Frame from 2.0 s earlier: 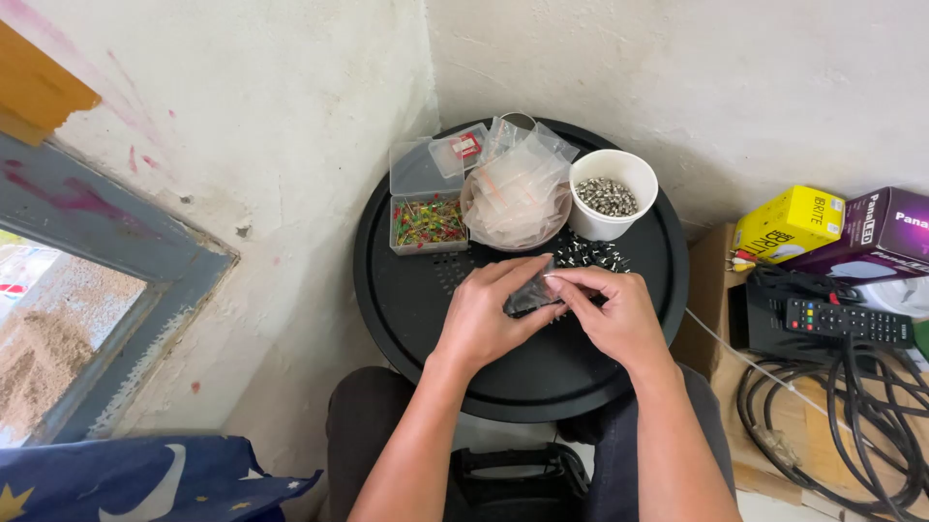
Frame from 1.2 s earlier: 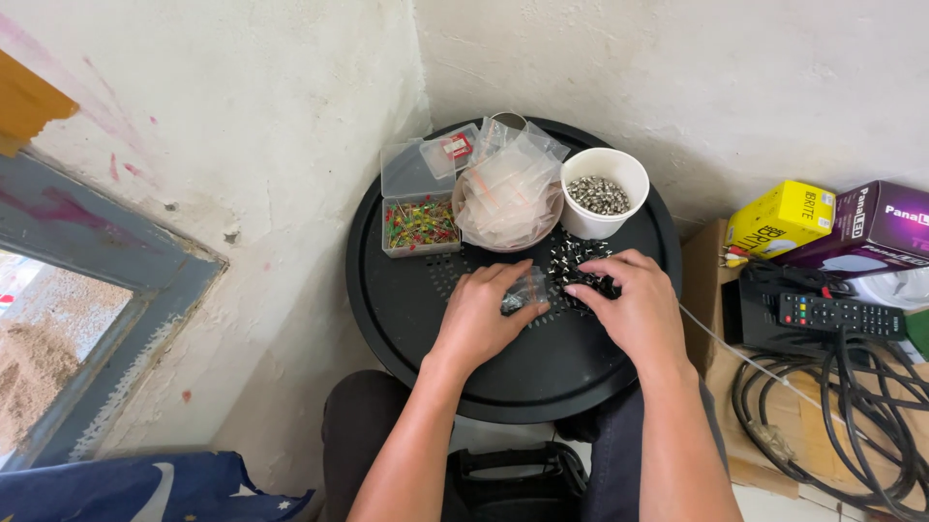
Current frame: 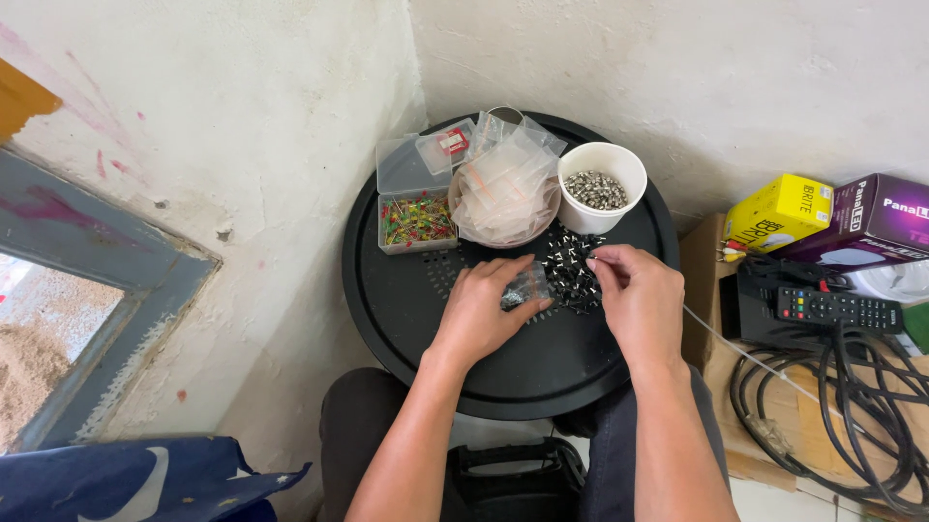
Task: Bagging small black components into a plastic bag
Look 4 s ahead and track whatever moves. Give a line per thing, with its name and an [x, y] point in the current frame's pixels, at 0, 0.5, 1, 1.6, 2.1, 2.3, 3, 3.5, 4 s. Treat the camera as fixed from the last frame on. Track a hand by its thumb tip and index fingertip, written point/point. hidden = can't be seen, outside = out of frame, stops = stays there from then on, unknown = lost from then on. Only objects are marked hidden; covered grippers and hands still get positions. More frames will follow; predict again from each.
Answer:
small clear plastic bag of black components: [527, 286] [531, 282] [527, 281] [538, 269] [543, 262] [546, 264] [533, 287] [531, 294] [532, 295]
left hand: [542, 302]/[532, 255] [550, 299]/[544, 248] [548, 294]/[545, 248] [537, 290]/[532, 246] [526, 289]/[528, 251] [532, 291]/[529, 246] [556, 310]/[530, 270] stops
right hand: [595, 263]/[593, 255] [563, 271]/[555, 269] [536, 288]/[532, 282] [571, 274]/[556, 267] [569, 268]/[558, 261] [572, 261]/[562, 262] [562, 271]/[550, 270] [551, 289]/[534, 287] [600, 254]/[590, 250]

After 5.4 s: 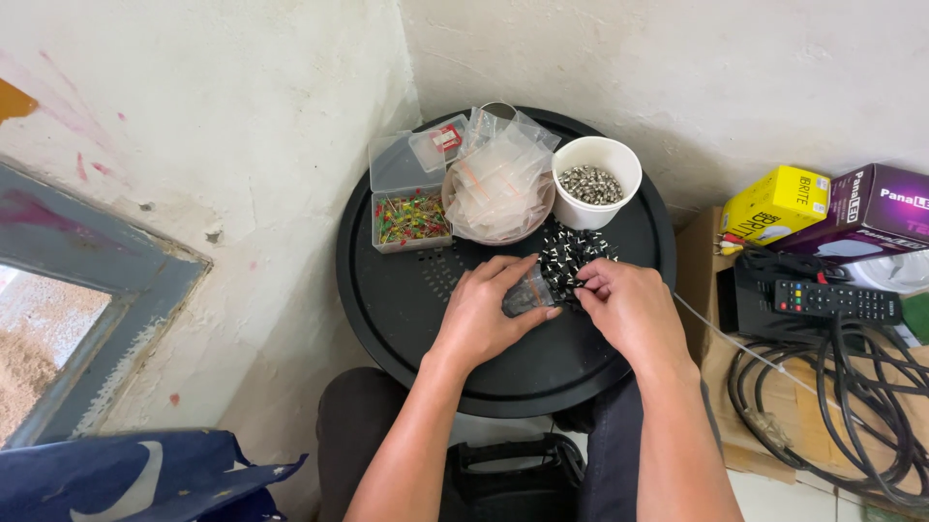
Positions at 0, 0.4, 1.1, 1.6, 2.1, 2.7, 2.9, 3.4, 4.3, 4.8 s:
small clear plastic bag of black components: [527, 293] [528, 291] [527, 287] [522, 289] [533, 278] [538, 267] [539, 268] [528, 285] [525, 285] [532, 290]
left hand: [551, 313]/[536, 254] [551, 315]/[537, 256] [548, 307]/[537, 250] [549, 307]/[545, 260] [544, 311]/[539, 244] [535, 303]/[526, 244] [537, 303]/[524, 242] [557, 315]/[540, 243] [539, 301]/[527, 247] [543, 315]/[535, 253]
right hand: [582, 298]/[578, 283] [585, 280]/[578, 270] [555, 275]/[550, 268] [536, 289]/[528, 295] [559, 279]/[547, 272] [561, 266]/[555, 258] [562, 262]/[551, 260] [550, 283]/[540, 283] [577, 316]/[583, 294] [573, 295]/[574, 288]

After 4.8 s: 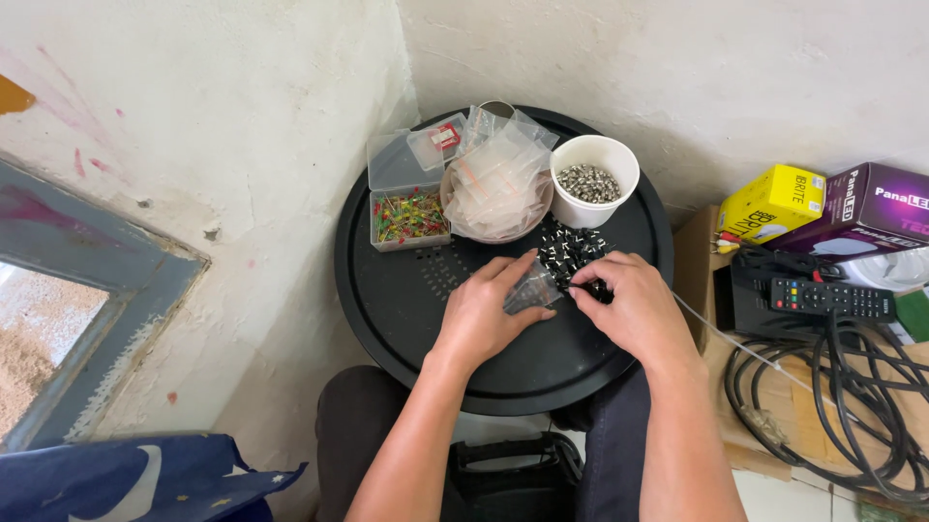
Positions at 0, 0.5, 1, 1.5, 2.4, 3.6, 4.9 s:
small clear plastic bag of black components: [531, 289] [530, 280] [525, 285] [546, 266] [538, 278] [524, 279] [548, 265]
left hand: [542, 313]/[534, 251] [544, 298]/[535, 244] [549, 302]/[550, 254] [544, 299]/[538, 248] [553, 309]/[542, 243] [538, 299]/[530, 243] [525, 287]/[527, 250]
right hand: [571, 293]/[573, 286] [566, 285]/[559, 277] [553, 294]/[537, 290] [577, 269]/[569, 263] [568, 267]/[555, 264] [564, 298]/[564, 292] [580, 269]/[568, 263]

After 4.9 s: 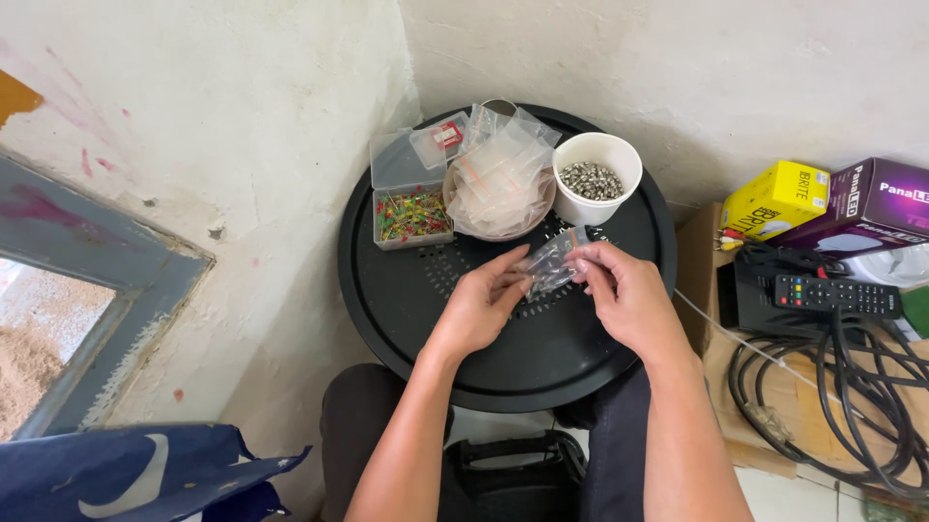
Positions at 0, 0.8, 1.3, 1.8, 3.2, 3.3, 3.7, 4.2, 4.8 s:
small clear plastic bag of black components: [550, 262] [552, 266] [548, 270] [534, 283] [532, 280] [532, 281] [533, 280] [527, 283] [543, 267]
left hand: [528, 285]/[529, 248] [530, 279]/[523, 245] [545, 283]/[527, 246] [554, 306]/[540, 244] [553, 306]/[535, 247] [554, 305]/[537, 246] [559, 303]/[542, 245] [552, 304]/[543, 250] [512, 272]/[520, 251]
right hand: [582, 266]/[570, 260] [576, 254]/[568, 250] [578, 261]/[568, 265] [579, 262]/[568, 255] [589, 271]/[582, 258] [589, 266]/[584, 252] [569, 271]/[569, 258] [539, 297]/[534, 285] [575, 277]/[561, 266]

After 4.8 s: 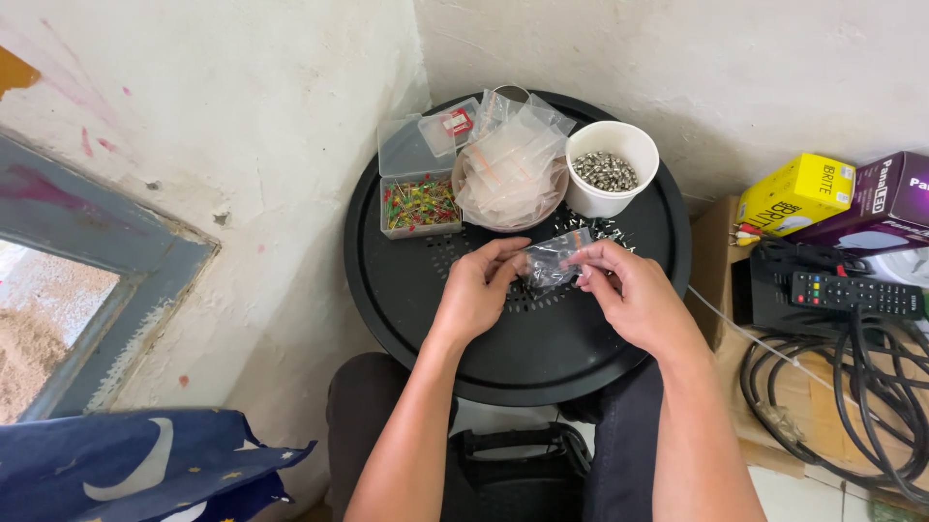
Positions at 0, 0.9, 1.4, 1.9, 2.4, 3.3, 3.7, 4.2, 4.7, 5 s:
small clear plastic bag of black components: [553, 260] [555, 258] [543, 273] [537, 272] [530, 264] [540, 271] [546, 273] [543, 278] [547, 267] [563, 248]
left hand: [522, 264]/[530, 242] [521, 254]/[531, 247] [570, 310]/[551, 234] [558, 298]/[551, 239] [551, 281]/[533, 229] [556, 294]/[543, 237] [559, 298]/[549, 240] [560, 299]/[554, 243] [562, 299]/[544, 235] [540, 274]/[535, 234]
right hand: [587, 270]/[572, 259] [575, 261]/[567, 250] [563, 274]/[551, 270] [558, 272]/[546, 266] [569, 279]/[572, 254] [586, 266]/[577, 258] [601, 246]/[591, 240] [569, 271]/[563, 264] [567, 269]/[561, 261] [594, 247]/[588, 239]

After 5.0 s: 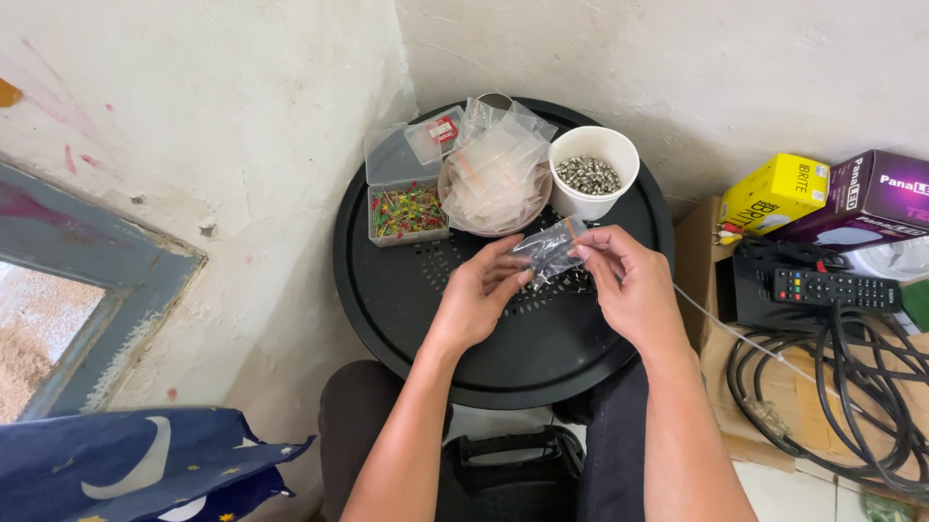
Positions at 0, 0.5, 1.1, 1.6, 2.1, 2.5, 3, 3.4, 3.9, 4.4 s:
small clear plastic bag of black components: [549, 251] [544, 256] [544, 266] [544, 266] [526, 276] [519, 270] [518, 269] [521, 270] [528, 273] [520, 278]
left hand: [527, 277]/[521, 237] [508, 267]/[519, 237] [526, 275]/[523, 241] [516, 275]/[525, 252] [551, 304]/[536, 243] [544, 289]/[526, 238] [542, 288]/[525, 237] [545, 292]/[527, 241] [550, 301]/[531, 246] [542, 296]/[535, 249]
right hand: [579, 250]/[572, 242] [572, 267]/[569, 253] [573, 271]/[571, 263] [573, 255]/[567, 259] [551, 272]/[539, 271] [556, 284]/[556, 271] [546, 286]/[549, 276] [560, 280]/[553, 273] [564, 256]/[561, 249] [541, 276]/[533, 280]

